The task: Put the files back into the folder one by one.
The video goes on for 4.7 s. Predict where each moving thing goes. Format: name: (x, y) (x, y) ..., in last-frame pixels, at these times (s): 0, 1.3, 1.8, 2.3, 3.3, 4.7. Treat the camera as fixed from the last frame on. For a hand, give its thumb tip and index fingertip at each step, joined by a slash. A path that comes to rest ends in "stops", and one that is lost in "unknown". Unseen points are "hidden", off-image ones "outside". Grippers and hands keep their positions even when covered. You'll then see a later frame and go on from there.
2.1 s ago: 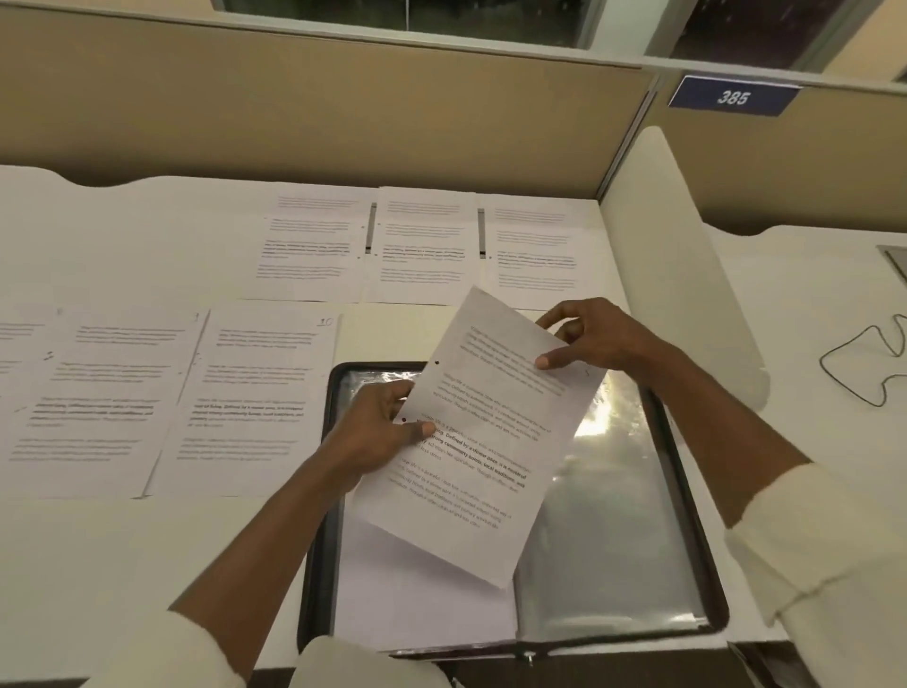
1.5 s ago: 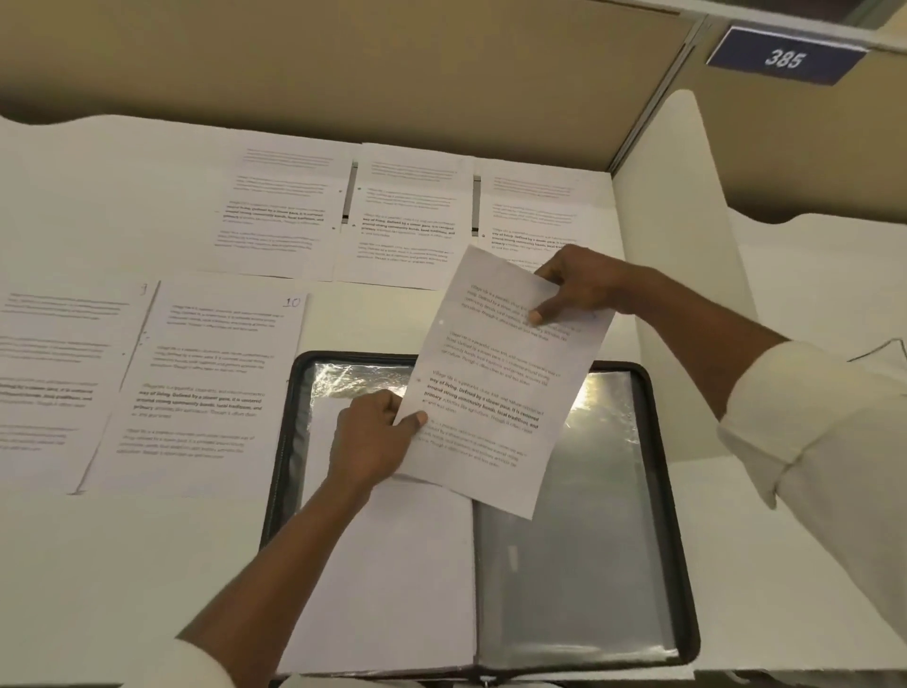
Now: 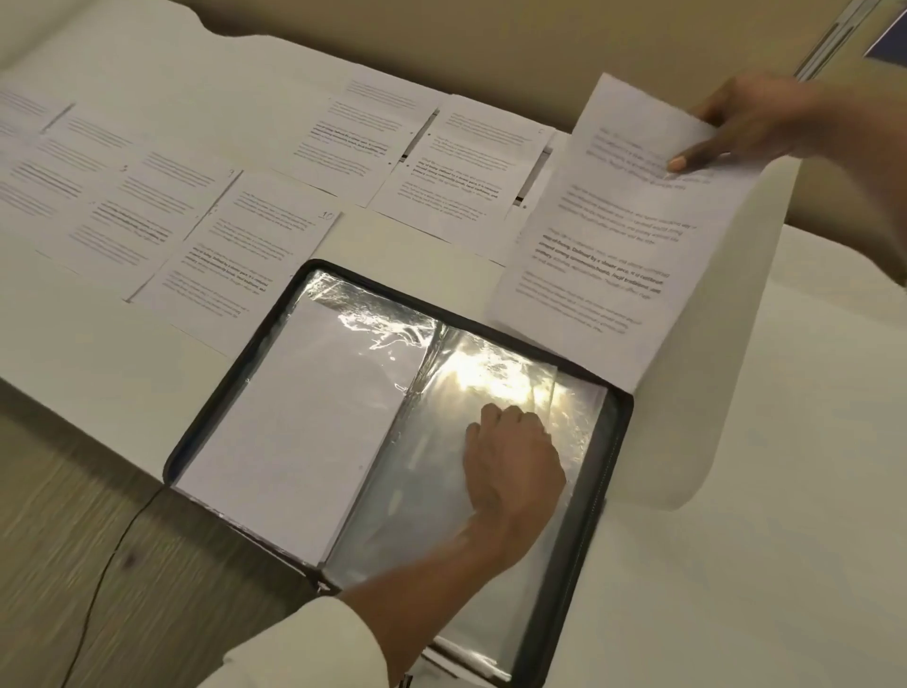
printed sheet marked 3: (628, 234) hidden hidden (534, 270) (528, 268) (540, 292)

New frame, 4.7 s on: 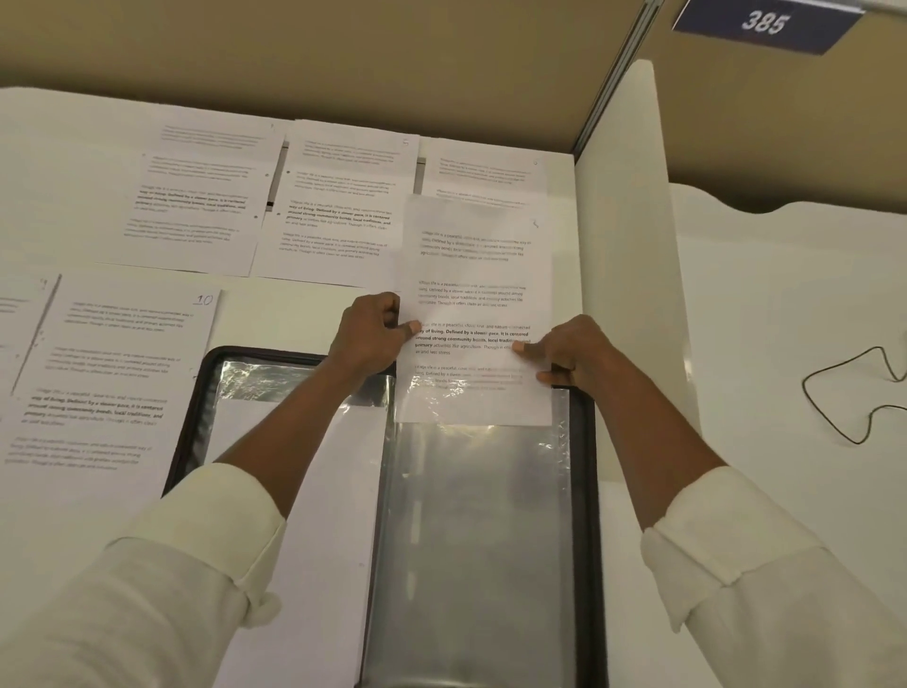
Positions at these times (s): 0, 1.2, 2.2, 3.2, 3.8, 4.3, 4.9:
printed sheet marked 3: (475, 312) (474, 421) (472, 492) (463, 521) (469, 519) (473, 524) (477, 527)
left hand: (418, 327)/(410, 326) (423, 331)/(404, 314) (418, 370)/(419, 358) (424, 501)/(374, 423) (426, 503)/(372, 426) (424, 504)/(370, 426) (420, 506)/(379, 439)
right hand: (511, 347)/(537, 348) (516, 349)/(538, 332) (452, 402)/(459, 363) (446, 427)/(455, 407) (450, 436)/(460, 424) (493, 431)/(525, 406) (502, 516)/(514, 483)

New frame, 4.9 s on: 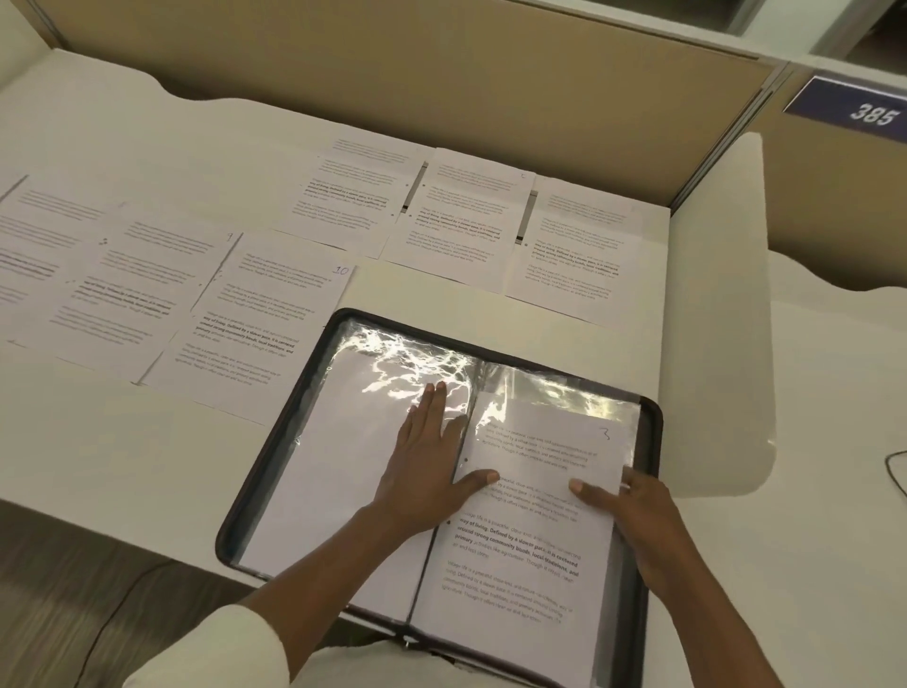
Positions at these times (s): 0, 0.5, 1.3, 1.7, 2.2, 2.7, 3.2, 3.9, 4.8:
printed sheet marked 3: (524, 528) (446, 514) (377, 488) (367, 484) (340, 482) stops
printed sheet marked 4: (351, 192) (351, 192) (351, 192) (351, 192) (351, 192) (351, 192) (347, 189) (366, 162) (449, 370)
left hand: (497, 465)/(466, 406) (469, 486)/(441, 466) (296, 435)/(293, 435) (295, 424)/(281, 428) (283, 306)/(257, 312) (298, 184)/(280, 195) (312, 169)/(288, 173) (321, 168)/(309, 181) (410, 336)/(406, 326)
right hand: (571, 488)/(582, 469) (484, 410)/(458, 412) (429, 532)/(424, 484) (422, 479)/(429, 458) (355, 319)/(367, 315) (355, 199)/(373, 199) (367, 191)/(395, 186) (385, 165)/(388, 169) (513, 372)/(512, 356)

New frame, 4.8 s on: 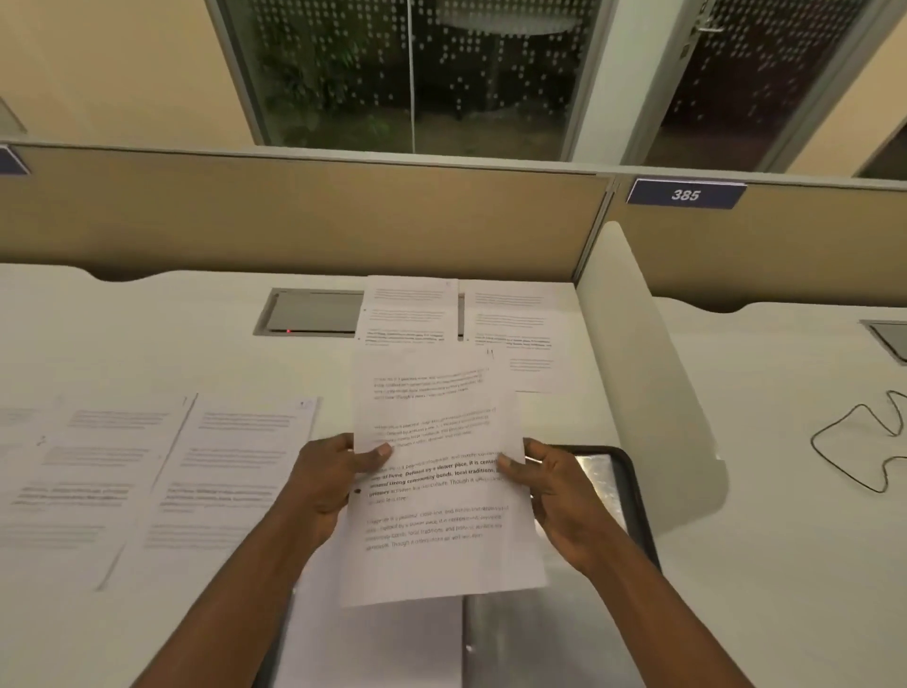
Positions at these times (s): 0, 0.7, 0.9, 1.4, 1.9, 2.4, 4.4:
printed sheet marked 4: (437, 475) (503, 599) (503, 595) (536, 500) (543, 411) (551, 372) (532, 379)
left hand: (394, 453)/(387, 444) (459, 555)/(450, 544) (465, 546)/(458, 537) (459, 511)/(448, 524) (612, 543)/(552, 533) (628, 533)/(573, 515) (617, 498)/(598, 529)
right hand: (497, 461)/(490, 445) (568, 497)/(579, 460) (569, 506)/(566, 470) (551, 442)/(545, 419) (562, 363)/(551, 341) (572, 333)/(563, 315) (529, 338)/(516, 330)

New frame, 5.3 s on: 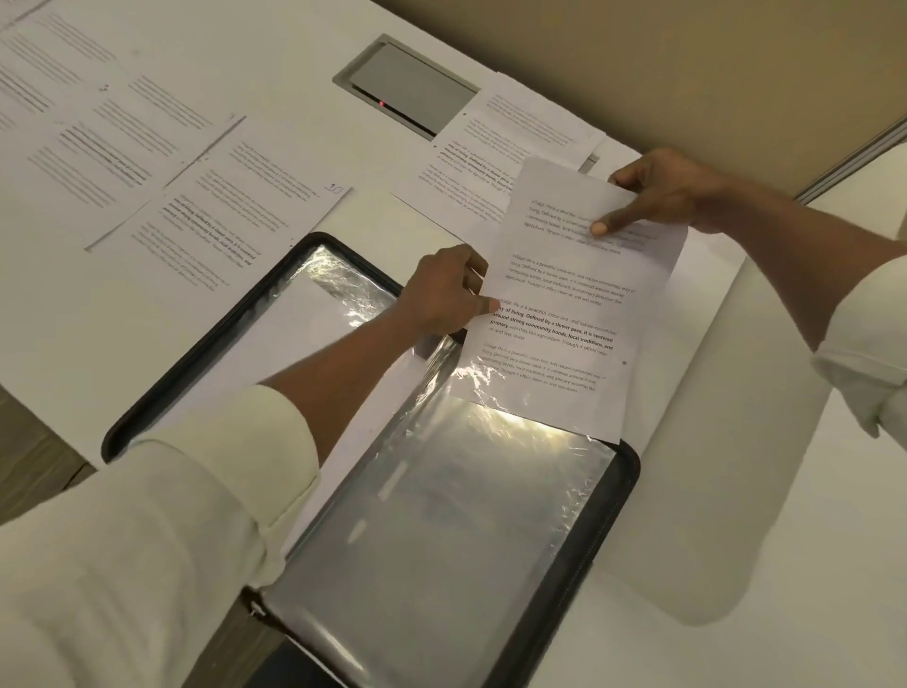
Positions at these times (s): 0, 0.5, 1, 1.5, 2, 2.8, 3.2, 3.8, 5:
printed sheet marked 4: (567, 301) (559, 300) (570, 297) (569, 298) (564, 326) (526, 391) (495, 431) (473, 465) (448, 504)
left hand: (497, 308)/(481, 275) (480, 307)/(482, 288) (487, 301)/(504, 278) (487, 296)/(503, 279) (482, 318)/(497, 304) (501, 325)/(481, 310) (486, 343)/(472, 321) (481, 343)/(481, 327) (398, 470)/(388, 411)
right hand: (593, 241)/(599, 224) (628, 254)/(631, 238) (626, 322)/(640, 317) (584, 397)/(600, 388) (595, 355)/(619, 376) (608, 373)/(618, 375) (605, 354)/(627, 366) (571, 372)/(579, 361) (484, 370)/(504, 355)

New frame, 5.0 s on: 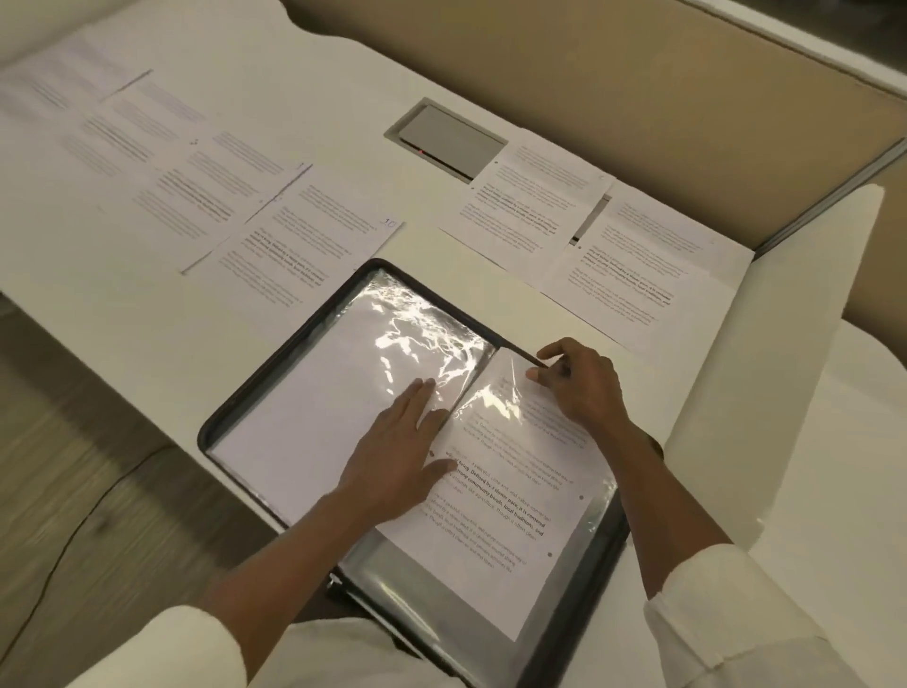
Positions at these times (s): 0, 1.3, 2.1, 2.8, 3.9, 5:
printed sheet marked 4: (496, 489) (489, 525) (489, 529) (495, 514) (338, 424) (374, 378)
black folder with clear plastic sleeves: (425, 461) (425, 461) (425, 461) (416, 464) (427, 457) (443, 422)
left hand: (456, 457)/(443, 408) (432, 548)/(405, 452) (436, 542)/(408, 452) (491, 587)/(449, 483) (285, 388)/(261, 392) (458, 211)/(435, 211)
right hand: (525, 372)/(541, 360) (508, 417)/(523, 405) (546, 415)/(587, 418) (512, 567)/(509, 532) (343, 476)/(369, 446) (528, 250)/(543, 250)

